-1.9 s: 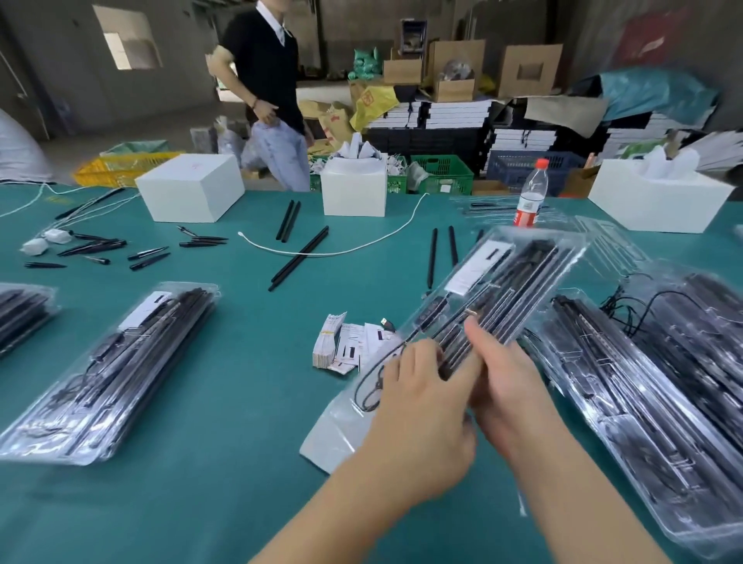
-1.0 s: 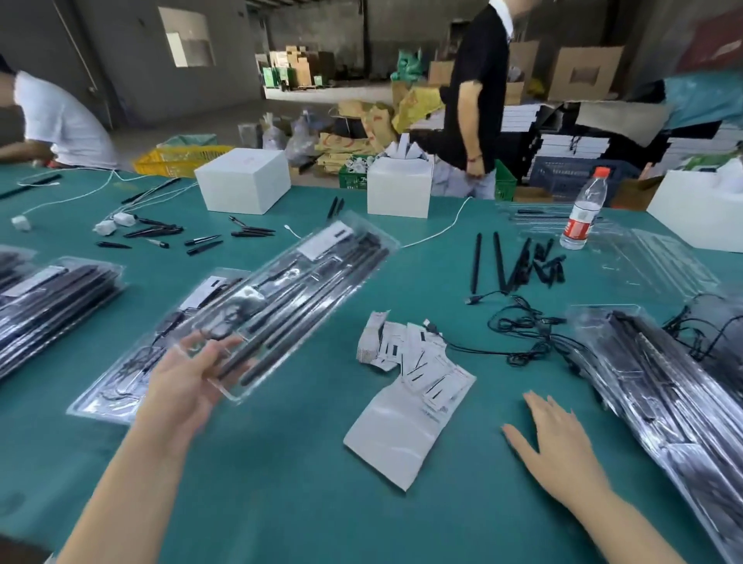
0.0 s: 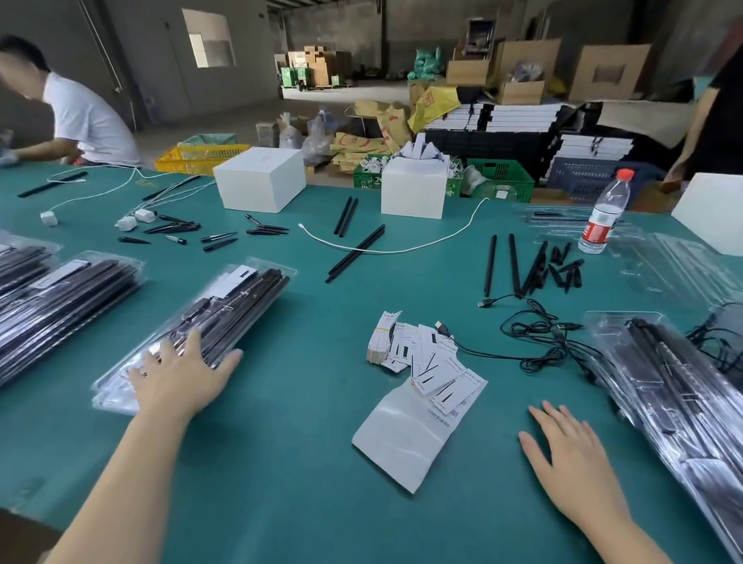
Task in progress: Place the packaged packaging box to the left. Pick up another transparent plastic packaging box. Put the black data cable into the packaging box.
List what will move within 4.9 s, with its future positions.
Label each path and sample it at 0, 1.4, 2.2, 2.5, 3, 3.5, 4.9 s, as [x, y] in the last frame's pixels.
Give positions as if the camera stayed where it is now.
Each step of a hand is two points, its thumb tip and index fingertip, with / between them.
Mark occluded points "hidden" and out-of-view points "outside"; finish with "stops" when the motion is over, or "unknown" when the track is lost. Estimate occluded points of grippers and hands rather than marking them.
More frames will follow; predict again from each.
clear blister package with black rods: [687, 416] [687, 416] [687, 416] outside outside [724, 324] [589, 458]
black USB cable: hidden hidden hidden hidden [564, 328] [577, 273] [431, 332]
left hand: [231, 354]/[193, 336] [474, 416]/[469, 383] [464, 412]/[463, 382] [464, 412]/[462, 383] [465, 412]/[463, 383] [466, 413]/[464, 384] [440, 333]/[431, 349]
right hand: [524, 432]/[534, 404] [524, 431]/[533, 402] [643, 385]/[645, 356] [668, 402]/[613, 357] [683, 375]/[667, 331] [687, 283]/[675, 244] [520, 448]/[501, 395]

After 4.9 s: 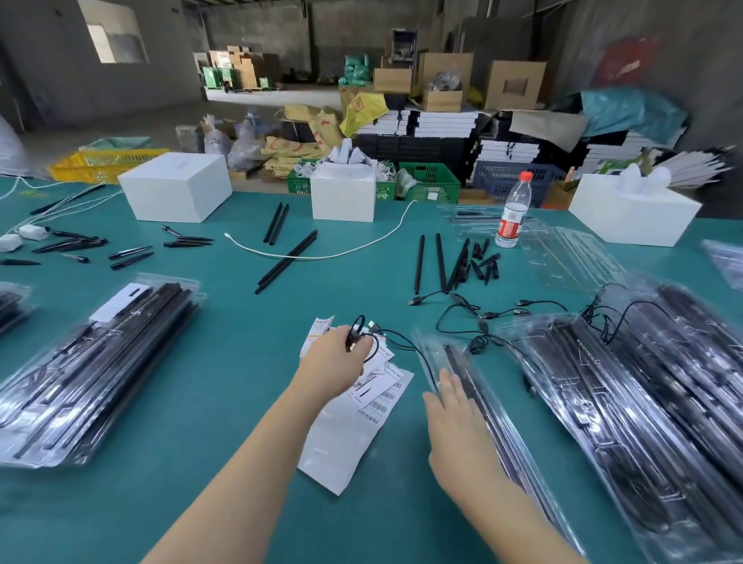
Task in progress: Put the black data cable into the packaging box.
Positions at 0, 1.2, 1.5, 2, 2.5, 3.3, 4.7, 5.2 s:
black USB cable: [361, 334] [377, 381] [374, 390] [371, 383] [379, 375] [379, 379] [359, 352] [351, 346]
left hand: [366, 334]/[359, 351] [376, 390]/[374, 371] [368, 391]/[356, 387] [362, 378]/[358, 380] [357, 367]/[345, 375] [366, 374]/[378, 369] [365, 358]/[373, 358] [348, 353]/[356, 358]
right hand: [447, 435]/[428, 387] [391, 379]/[380, 372] [372, 399]/[365, 384] [380, 387]/[367, 378] [383, 384]/[381, 391] [374, 383]/[370, 379] [360, 348]/[345, 347] [371, 392]/[373, 402]

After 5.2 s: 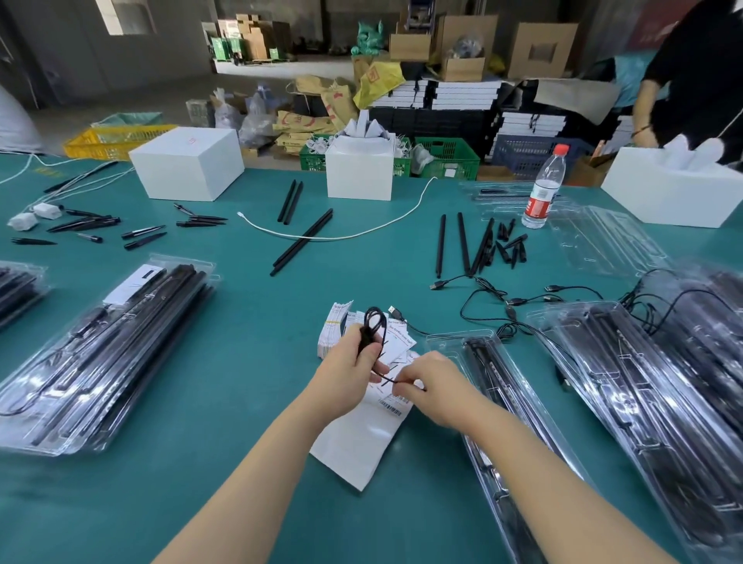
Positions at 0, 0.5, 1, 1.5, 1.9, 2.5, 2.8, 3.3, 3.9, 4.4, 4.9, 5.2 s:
clear blister package with black rods: [513, 436] [513, 436] [515, 445] [520, 447] [524, 449] [526, 447] [525, 445] stops
black USB cable: [371, 334] [417, 368] [419, 373] [435, 376] [430, 369] [433, 386] [438, 389] [433, 383] [441, 390] [443, 389] [448, 387] [451, 385]
left hand: [370, 343]/[379, 348] [375, 376]/[402, 361] [415, 371]/[398, 377] [438, 384]/[442, 400] [429, 377]/[435, 392] [438, 382]/[445, 393] [438, 387]/[444, 391] [440, 375]/[435, 374] [439, 385]/[436, 378] [442, 383]/[441, 382] [444, 396]/[442, 386] [439, 391]/[449, 391]
right hand: [395, 383]/[396, 394] [415, 382]/[408, 376] [435, 400]/[443, 353] [455, 395]/[458, 354] [457, 396]/[459, 355] [457, 396]/[459, 354] [458, 395]/[461, 352] [456, 395]/[459, 353] [456, 396]/[460, 355] [453, 398]/[459, 355] stops

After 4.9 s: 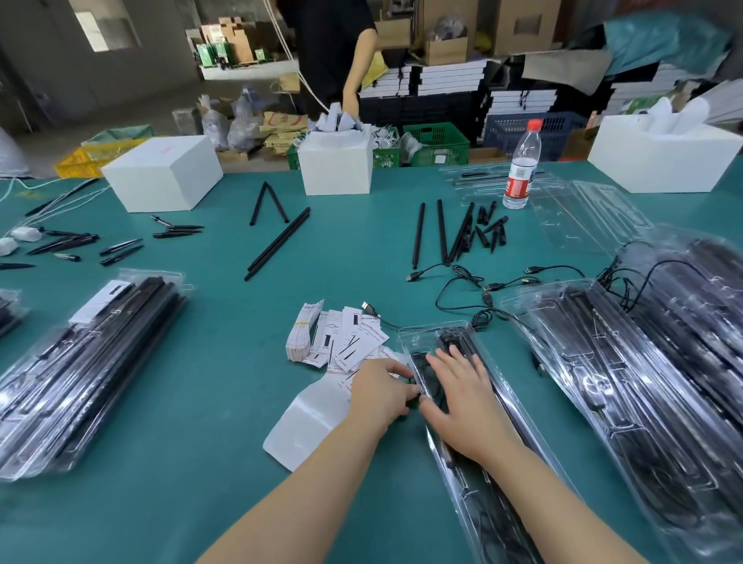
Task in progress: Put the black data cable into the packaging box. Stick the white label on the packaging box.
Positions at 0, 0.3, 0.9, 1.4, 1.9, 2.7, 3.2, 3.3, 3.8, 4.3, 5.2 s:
small white printed label: hidden hidden hidden hidden hidden [394, 370] [396, 372] [397, 372] [397, 374] [406, 367] [418, 370]
left hand: [414, 391]/[412, 381] [408, 386]/[416, 386] [396, 383]/[407, 375] [402, 374]/[409, 377] [361, 347]/[351, 346] [382, 372]/[380, 368] [387, 373]/[388, 372] [390, 372]/[392, 372] [385, 377]/[384, 374] [397, 371]/[403, 365] [410, 363]/[420, 363]

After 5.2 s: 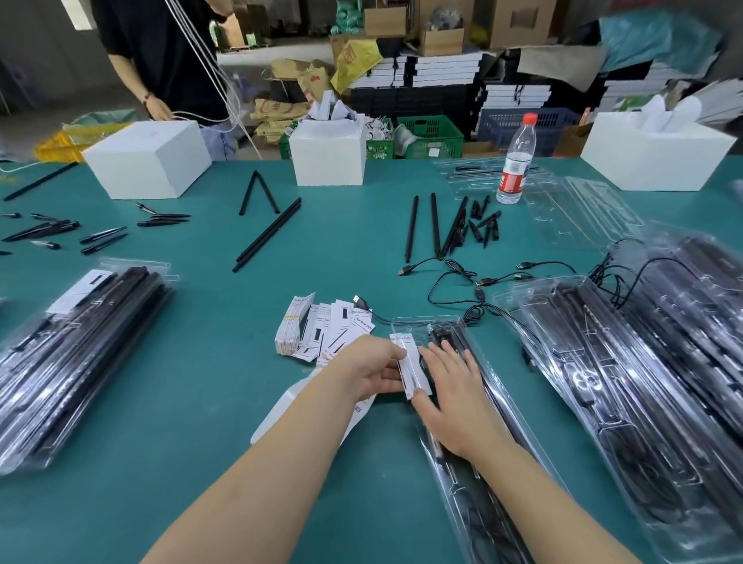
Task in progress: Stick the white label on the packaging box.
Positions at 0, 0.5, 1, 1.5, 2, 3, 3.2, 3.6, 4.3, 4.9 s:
clear blister package with black rods: [474, 435] [473, 435] [474, 435] [476, 437] [475, 437] [475, 435] [475, 435] [464, 443] [454, 434] [446, 445]
small white printed label: [410, 365] [401, 367] [398, 369] [408, 368] [418, 369] [420, 373] [419, 374] [416, 363] [427, 382] [418, 405]
left hand: [402, 358]/[411, 358] [397, 357]/[402, 357] [401, 371]/[406, 360] [400, 358]/[408, 357] [402, 342]/[409, 355] [411, 356]/[384, 345] [408, 358]/[386, 359] [411, 352]/[401, 356] [418, 346]/[422, 339] [418, 347]/[416, 362]
right hand: [417, 385]/[421, 345] [416, 384]/[421, 343] [418, 385]/[422, 342] [418, 385]/[424, 340] [416, 392]/[420, 346] [399, 400]/[416, 353] [400, 395]/[416, 356] [414, 378]/[418, 345] [431, 319]/[436, 329] [421, 347]/[420, 352]

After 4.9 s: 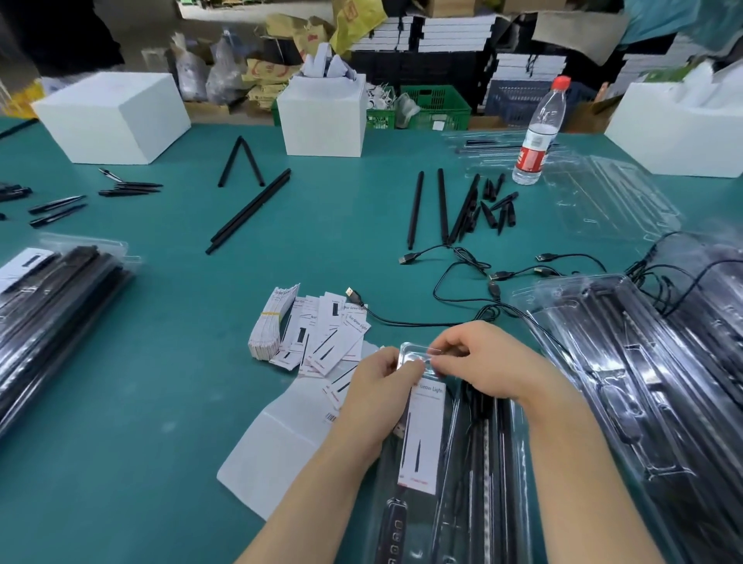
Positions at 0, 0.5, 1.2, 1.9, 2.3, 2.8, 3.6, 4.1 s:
clear blister package with black rods: [455, 488] [450, 488] [429, 446] [444, 392] [436, 385] [437, 379] [463, 413] [463, 381]
black USB cable: hidden hidden hidden hidden hidden hidden [445, 304] [490, 274]
small white printed label: [421, 434] [416, 433] [411, 375] [409, 301] [390, 291] [394, 289] [447, 318] [489, 295]
left hand: [424, 361]/[421, 378] [414, 357]/[400, 376] [410, 352]/[428, 367] [396, 332]/[416, 350] [393, 333]/[412, 343] [402, 372]/[401, 372] [452, 395]/[467, 364] [443, 383]/[414, 347]
right hand: [427, 360]/[425, 366] [420, 353]/[419, 363] [438, 306]/[451, 269] [455, 316]/[488, 283] [458, 391]/[477, 343] [460, 397]/[466, 349] [512, 353]/[453, 365] [506, 367]/[479, 344]

